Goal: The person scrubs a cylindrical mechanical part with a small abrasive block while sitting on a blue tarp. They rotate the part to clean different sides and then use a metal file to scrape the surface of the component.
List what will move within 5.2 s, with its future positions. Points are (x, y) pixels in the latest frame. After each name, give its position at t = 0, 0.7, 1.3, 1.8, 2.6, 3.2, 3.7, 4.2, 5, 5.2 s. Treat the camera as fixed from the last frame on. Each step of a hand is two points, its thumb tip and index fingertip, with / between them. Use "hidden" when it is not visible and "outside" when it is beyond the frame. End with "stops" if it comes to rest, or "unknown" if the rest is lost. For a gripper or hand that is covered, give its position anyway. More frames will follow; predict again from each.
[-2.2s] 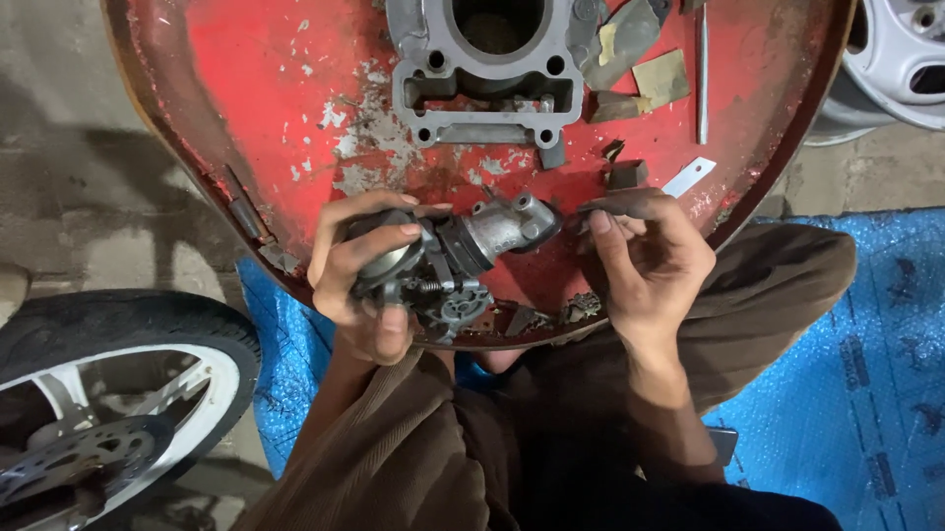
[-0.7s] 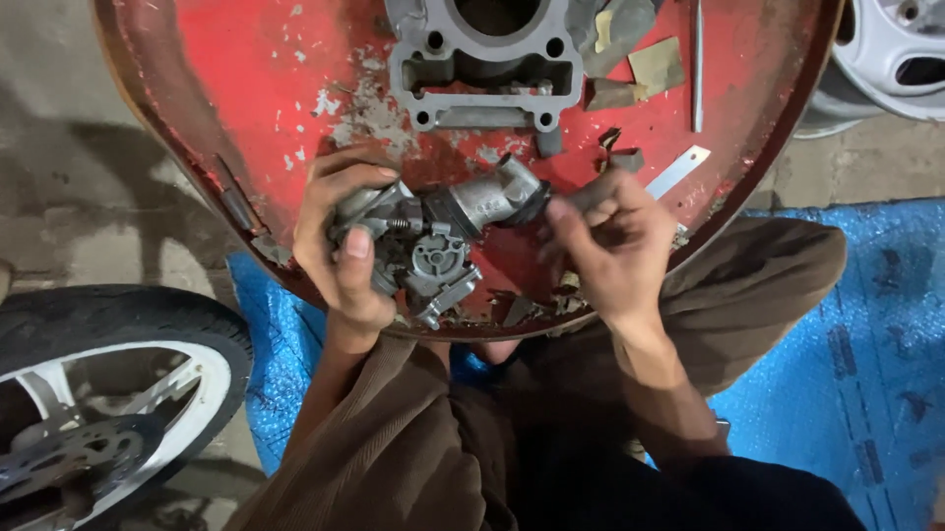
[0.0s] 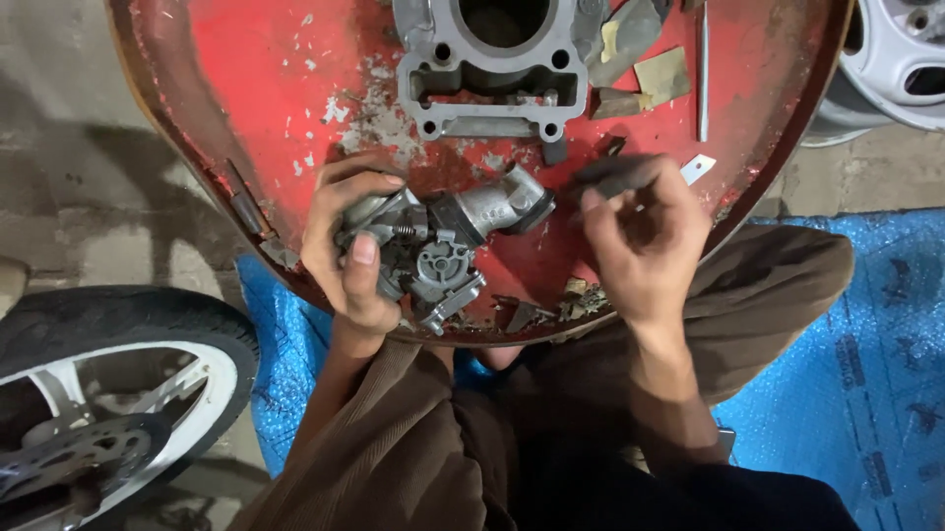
metal throttle body with intake pipe: (433, 240) (431, 237) (425, 241) (416, 267) (417, 252) (419, 241) (423, 266) (425, 271) (441, 267) (431, 264)
small dark abrasive piece: (614, 178) (553, 174) (559, 198) hidden hidden hidden hidden hidden hidden hidden
black rubber gasket ring: (536, 214) (532, 212) (528, 217) (545, 257) (534, 220) (528, 196) (549, 234) (543, 251) (561, 256) (554, 248)
left hand: (374, 237)/(404, 177) (366, 229)/(398, 174) (362, 222)/(398, 170) (310, 278)/(371, 208) (316, 259)/(371, 196) (331, 245)/(372, 193) (327, 276)/(377, 213) (324, 277)/(385, 218) (364, 275)/(408, 215) (354, 273)/(398, 212)
right hand: (594, 190)/(605, 187) (516, 219)/(537, 168) (539, 205)/(542, 193) (532, 276)/(519, 244) (514, 236)/(524, 231) (494, 214)/(533, 170) (587, 214)/(525, 213) (560, 230)/(547, 242) (581, 245)/(549, 222) (576, 239)/(549, 208)

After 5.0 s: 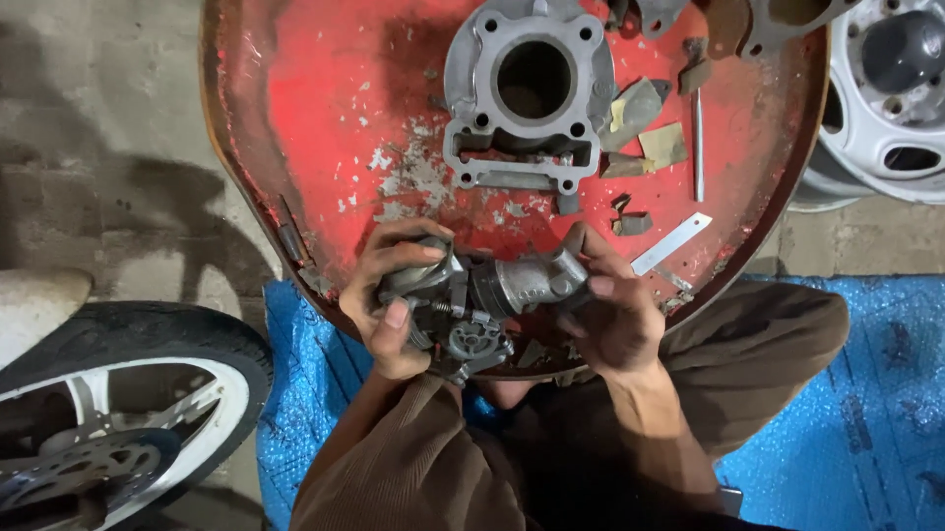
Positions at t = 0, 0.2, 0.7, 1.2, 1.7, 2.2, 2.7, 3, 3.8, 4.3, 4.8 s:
metal throttle body with intake pipe: (470, 298) (461, 295) (454, 291) (449, 286) (446, 287) (418, 283) (442, 274) (448, 274) (474, 265) stops
small dark abrasive piece: hidden hidden (601, 263) (590, 251) (609, 268) (646, 225) (642, 231) (641, 240) (555, 257) (542, 274) (559, 262)
black rubber gasket ring: (577, 294) (570, 286) (562, 287) (552, 277) (561, 296) (591, 235) (593, 232) (588, 237) (590, 229) stops
left hand: (407, 300)/(445, 252) (398, 298)/(435, 248) (375, 284)/(424, 236) (369, 280)/(418, 238) (370, 278)/(418, 233) (322, 276)/(377, 228) (376, 281)/(396, 231) (396, 272)/(407, 226) (452, 226)/(453, 208) stops
right hand: (594, 286)/(565, 265) (590, 281)/(565, 252) (557, 287)/(581, 268) (556, 283)/(561, 249) (589, 265)/(581, 289) (611, 238)/(647, 224) (635, 272)/(632, 244) (615, 261)/(637, 243) (568, 272)/(552, 261) (565, 289)/(547, 272) (570, 278)/(555, 265)

